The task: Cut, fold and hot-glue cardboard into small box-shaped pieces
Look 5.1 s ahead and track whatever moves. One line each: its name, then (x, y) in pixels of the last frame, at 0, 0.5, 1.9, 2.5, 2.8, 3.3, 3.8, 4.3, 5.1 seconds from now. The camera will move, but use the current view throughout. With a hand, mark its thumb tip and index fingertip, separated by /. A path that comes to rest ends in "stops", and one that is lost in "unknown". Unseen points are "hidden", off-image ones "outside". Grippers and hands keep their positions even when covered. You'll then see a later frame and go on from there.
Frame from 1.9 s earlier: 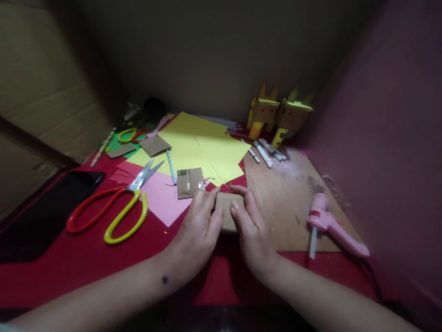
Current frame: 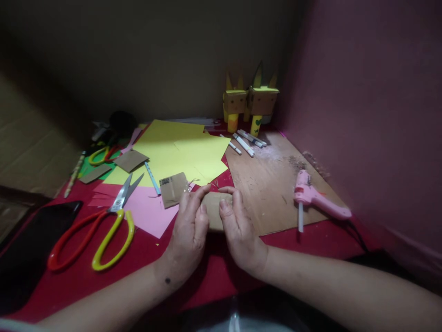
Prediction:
small brown cardboard box: (217, 211) (214, 214) (215, 216) (218, 214) (219, 213) (220, 214) (227, 212) (233, 211) (233, 211)
pink hot glue gun: (305, 193) (305, 193) (305, 193) (305, 193) (305, 193) (303, 190) (325, 204) (307, 205) (298, 203)
left hand: (203, 205)/(210, 186) (211, 211)/(214, 190) (216, 244)/(211, 189) (213, 236)/(207, 185) (208, 235)/(204, 185) (224, 235)/(225, 178) (244, 230)/(240, 176) (248, 226)/(243, 197) (245, 224)/(240, 205)
right hand: (223, 201)/(219, 193) (223, 200)/(218, 194) (222, 201)/(217, 190) (240, 198)/(233, 180) (264, 231)/(268, 188) (316, 203)/(307, 177) (328, 218)/(311, 208) (309, 215)/(301, 229) (301, 217)/(294, 229)

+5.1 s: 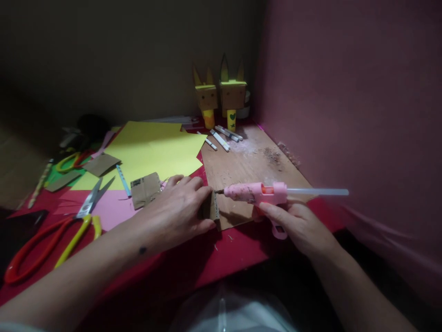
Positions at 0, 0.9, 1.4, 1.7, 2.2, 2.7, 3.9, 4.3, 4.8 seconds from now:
pink hot glue gun: (262, 194) (262, 195) (265, 205) (267, 211) (267, 208) (270, 219) (272, 222) stops
right hand: (260, 206)/(256, 219) (261, 208)/(261, 223) (263, 221)/(260, 236) (262, 223)/(256, 237) (262, 221)/(255, 235) (267, 241)/(246, 228) (271, 242)/(277, 266) (271, 240)/(274, 259) (270, 239)/(279, 262)

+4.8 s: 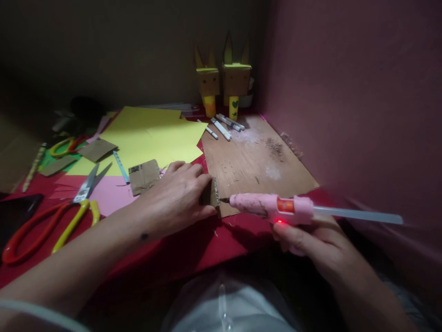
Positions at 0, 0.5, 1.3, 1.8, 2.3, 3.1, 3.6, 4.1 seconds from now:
small brown cardboard box: (202, 193) (202, 193) (193, 194) (193, 194) (197, 189) (180, 185) stops
pink hot glue gun: (277, 208) (279, 209) (288, 201) (257, 212) (221, 224) hidden hidden (95, 286)
left hand: (215, 205)/(208, 190) (214, 206)/(207, 189) (209, 204)/(205, 156) (128, 224)/(132, 193) (156, 230)/(152, 197) (147, 240)/(120, 207) (146, 242)/(117, 209) (150, 239)/(124, 207)
right hand: (271, 224)/(279, 247) (273, 226)/(277, 245) (283, 213)/(283, 233) unknown

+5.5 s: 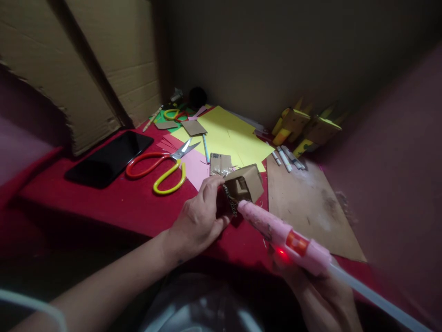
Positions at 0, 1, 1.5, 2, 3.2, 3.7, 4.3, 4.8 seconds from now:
pink hot glue gun: (286, 237) (286, 240) (287, 244) (287, 247) (287, 248) (282, 241) (288, 252) (289, 254)

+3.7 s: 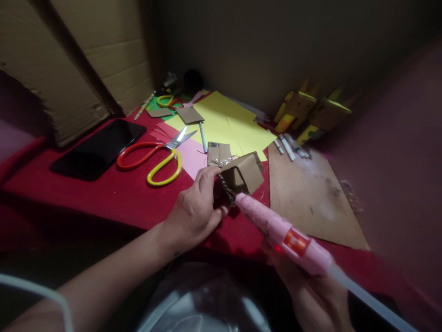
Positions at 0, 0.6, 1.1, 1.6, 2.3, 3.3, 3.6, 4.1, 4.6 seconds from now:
small brown cardboard box: (242, 176) (243, 177) (243, 177) (242, 176) (242, 176) (238, 174) (235, 171) (231, 176) (242, 185)
pink hot glue gun: (285, 234) (291, 246) (291, 248) (290, 247) (291, 249) (325, 212) (330, 207) (333, 209) (333, 209)
left hand: (219, 203)/(222, 171) (220, 201)/(223, 170) (221, 201)/(223, 171) (221, 200)/(223, 171) (221, 201)/(222, 171) (224, 197)/(217, 169) (226, 192)/(211, 170) (218, 190)/(210, 164) (226, 200)/(233, 174)
right hand: (272, 250)/(263, 217) (279, 257)/(263, 220) (280, 258)/(264, 220) (280, 257)/(263, 221) (277, 259)/(263, 221) unknown

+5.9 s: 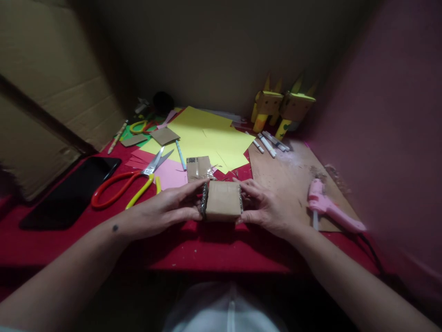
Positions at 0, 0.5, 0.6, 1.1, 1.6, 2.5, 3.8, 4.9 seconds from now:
small brown cardboard box: (224, 200) (224, 200) (224, 200) (222, 203) (222, 204) (225, 207) (231, 215) (231, 216)
left hand: (204, 212)/(216, 181) (207, 206)/(222, 185) (207, 206)/(222, 185) (211, 221)/(220, 188) (219, 221)/(222, 189) (223, 224)/(224, 198) (212, 235)/(226, 204) (221, 218)/(223, 202)
right hand: (232, 221)/(224, 181) (230, 224)/(223, 185) (230, 223)/(223, 185) (229, 226)/(223, 185) (240, 216)/(225, 191) (244, 229)/(233, 183) (246, 238)/(239, 189) (241, 241)/(236, 195)

